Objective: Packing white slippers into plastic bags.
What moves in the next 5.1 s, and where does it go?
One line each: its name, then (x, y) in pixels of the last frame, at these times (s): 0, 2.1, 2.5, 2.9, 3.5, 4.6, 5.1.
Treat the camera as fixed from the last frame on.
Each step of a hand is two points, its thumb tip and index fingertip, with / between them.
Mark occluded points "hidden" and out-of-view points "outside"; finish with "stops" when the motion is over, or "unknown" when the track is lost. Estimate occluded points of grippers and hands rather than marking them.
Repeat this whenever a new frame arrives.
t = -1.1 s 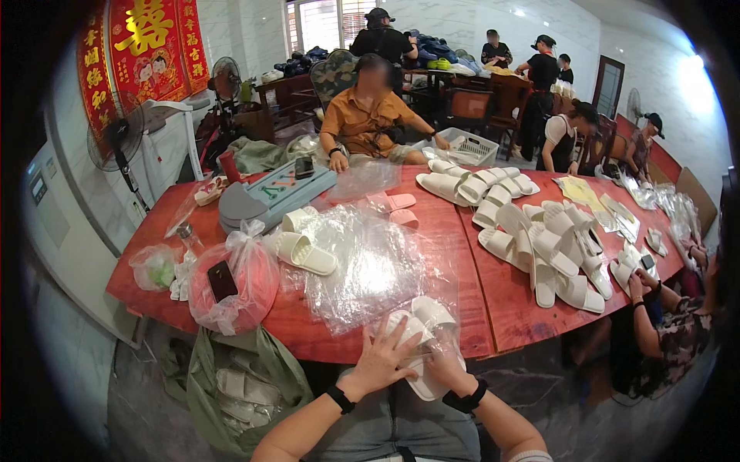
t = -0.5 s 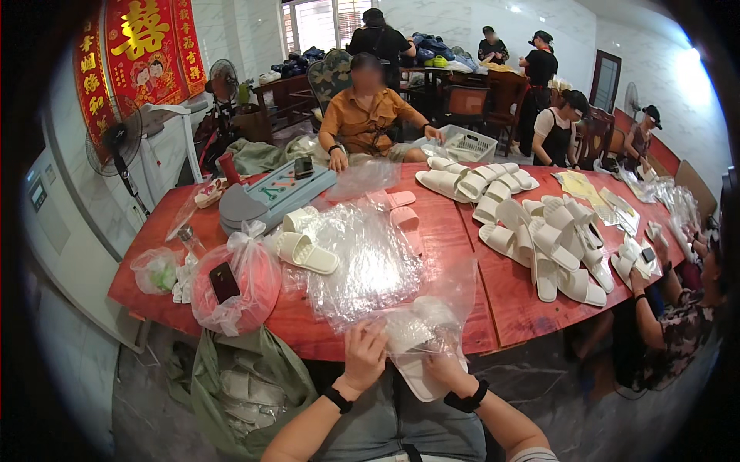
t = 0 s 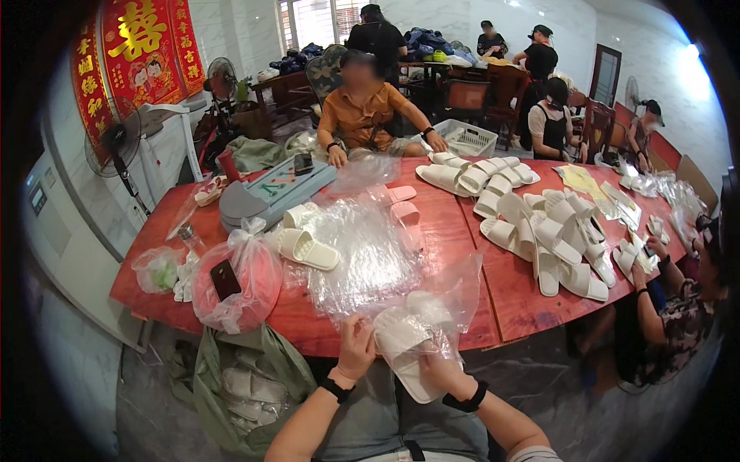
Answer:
pair of white slippers: (416, 343) (416, 332) (414, 317) (406, 311) (392, 309) (395, 296) (387, 306)
clear plastic bag: (430, 307) (405, 321) (415, 305) (418, 313) (394, 306) (401, 311) (384, 308)
left hand: (372, 335)/(370, 328) (420, 373)/(450, 352) (419, 378)/(436, 356) (387, 354)/(374, 325) (402, 372)/(419, 345) (377, 353)/(371, 351) (349, 339)/(362, 337)
right hand: (419, 361)/(413, 351) (410, 354)/(411, 333) (410, 339)/(409, 318) (407, 333)/(405, 319) (384, 337)/(388, 325) (470, 333)/(465, 321) (439, 343)/(439, 301)

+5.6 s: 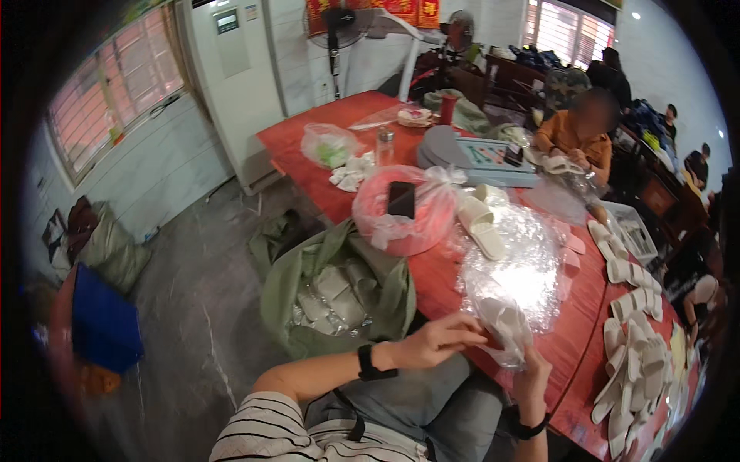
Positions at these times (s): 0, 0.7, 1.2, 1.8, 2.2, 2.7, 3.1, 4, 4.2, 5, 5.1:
pair of white slippers: (504, 327) (346, 287) stops
clear plastic bag: (504, 330) (346, 293) stops
white tissue: hidden hidden hidden hidden hidden (323, 120) (318, 126) (400, 134) (500, 199) (551, 399) (544, 421)
green woven sack: (335, 295) (326, 282) (423, 302) stops
left hand: (459, 345)/(478, 340) (290, 262)/(290, 264) (327, 169)/(328, 159) (330, 147)/(330, 138) (337, 154)/(335, 148) (333, 132)/(327, 126) (326, 129)/(322, 125) (376, 121)/(393, 113) (450, 161)/(479, 165) outside outside
right hand: (509, 360)/(516, 337) (365, 346)/(346, 326) (428, 311)/(424, 291) (422, 319)/(422, 299) (423, 319)/(422, 297) (422, 319)/(421, 297) (422, 315)/(422, 297) (418, 315)/(417, 292) (438, 332)/(433, 311) (466, 406)/(472, 391) (470, 407)/(477, 391)

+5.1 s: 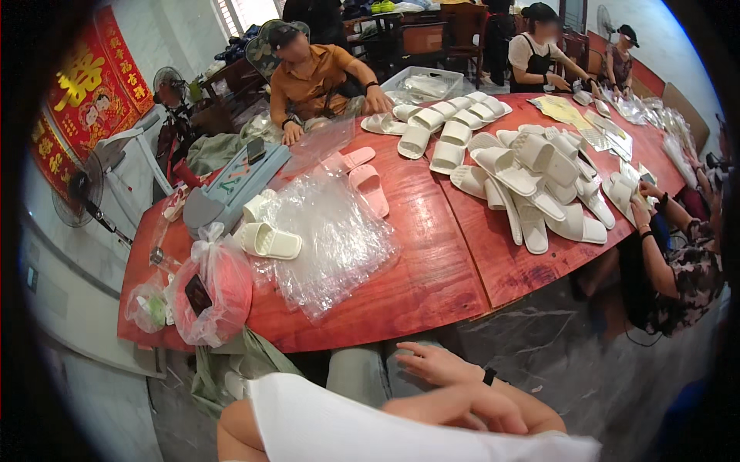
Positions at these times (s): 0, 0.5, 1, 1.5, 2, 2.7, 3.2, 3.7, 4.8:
white tissue: (358, 430) (405, 304) (398, 341) outside hidden hidden hidden hidden hidden
left hand: (479, 441)/(502, 426) (385, 306)/(389, 315) (358, 379)/(354, 321) outside unknown
right hand: (412, 370)/(400, 357) (432, 349)/(441, 264) (473, 320)/(465, 326) (541, 422)/(506, 445) outside outside outside outside outside

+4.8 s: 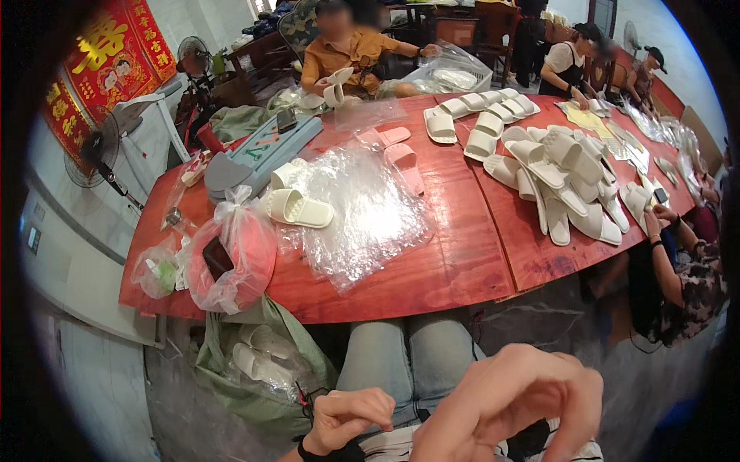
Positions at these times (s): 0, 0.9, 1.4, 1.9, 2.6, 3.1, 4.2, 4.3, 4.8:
white tissue: hidden hidden hidden hidden (360, 342) hidden (171, 286) stops
left hand: (368, 424)/(383, 423) (369, 427)/(381, 425) (376, 423)/(387, 424) (378, 421)/(391, 419) (329, 351)/(351, 309) (277, 351)/(280, 340) (162, 287)/(170, 282) (176, 293)/(179, 289) (303, 400)/(281, 383)
right hand: outside outside outside outside (381, 336)/(360, 316) (374, 369)/(347, 370) (444, 335)/(425, 329) (441, 336)/(421, 330) (331, 393)/(299, 388)

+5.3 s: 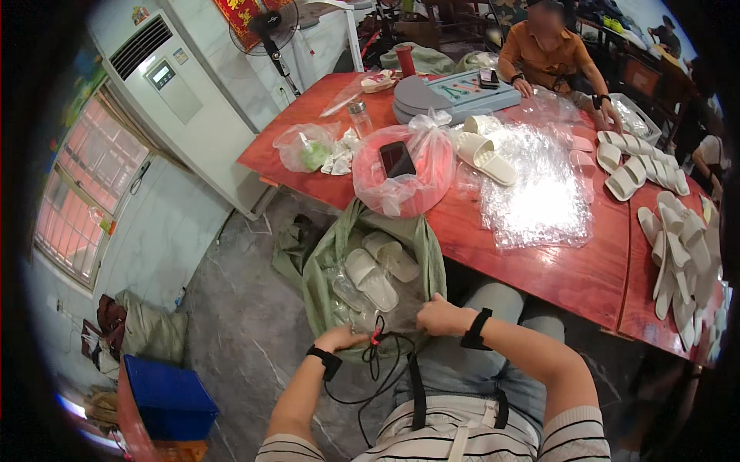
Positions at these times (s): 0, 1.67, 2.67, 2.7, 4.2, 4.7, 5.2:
pair of white slippers: (682, 240) (682, 240) (643, 239) (637, 251) (583, 319) (593, 332) (563, 334)
green woven sack: (372, 280) (395, 266) stops
left hand: (364, 335)/(348, 320) (523, 282)/(530, 246) (528, 282)/(532, 248) (529, 281)/(534, 248) (507, 306)/(530, 284) (512, 292)/(529, 279) (529, 255)/(521, 263)
right hand: (432, 330)/(429, 328) (684, 272)/(694, 267) (638, 250)/(637, 244) (630, 260)/(628, 253) (581, 341)/(584, 325) (591, 351)/(593, 337) (561, 368)/(555, 349)

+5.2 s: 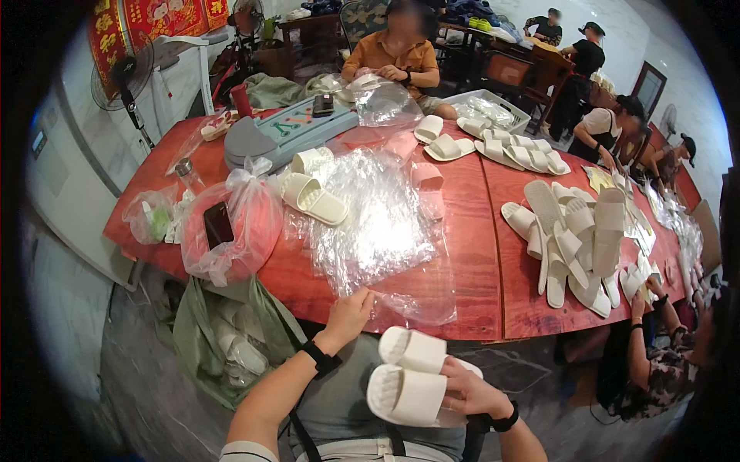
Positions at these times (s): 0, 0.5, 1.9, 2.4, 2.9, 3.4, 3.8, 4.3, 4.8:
pair of white slippers: (419, 379) (435, 346) (399, 279) (408, 297) (390, 324) (313, 305) (249, 360) (214, 340) (214, 340)
clear plastic bag: (402, 283) (412, 284) (399, 298) (402, 301) (390, 327) (324, 310) (260, 371) (224, 355) (224, 355)
green woven sack: (235, 343) (235, 343) (235, 343) (235, 343) (235, 343) (235, 343) (189, 356) (195, 352) (221, 355)
left hand: (371, 294)/(367, 302) (404, 340)/(413, 324) (366, 332)/(365, 331) (350, 347)/(361, 343) (384, 378)/(398, 371) (243, 351)/(230, 335) (196, 360)/(170, 341) (204, 381)/(173, 347) (231, 431)/(217, 415)
right hand: (439, 400)/(423, 386) (426, 352)/(424, 339) (486, 332)/(489, 310) (458, 338)/(460, 305) (429, 351)/(408, 329) (346, 331)/(330, 304) (255, 345)/(231, 350) (304, 380)/(280, 366) (332, 391)/(331, 391)

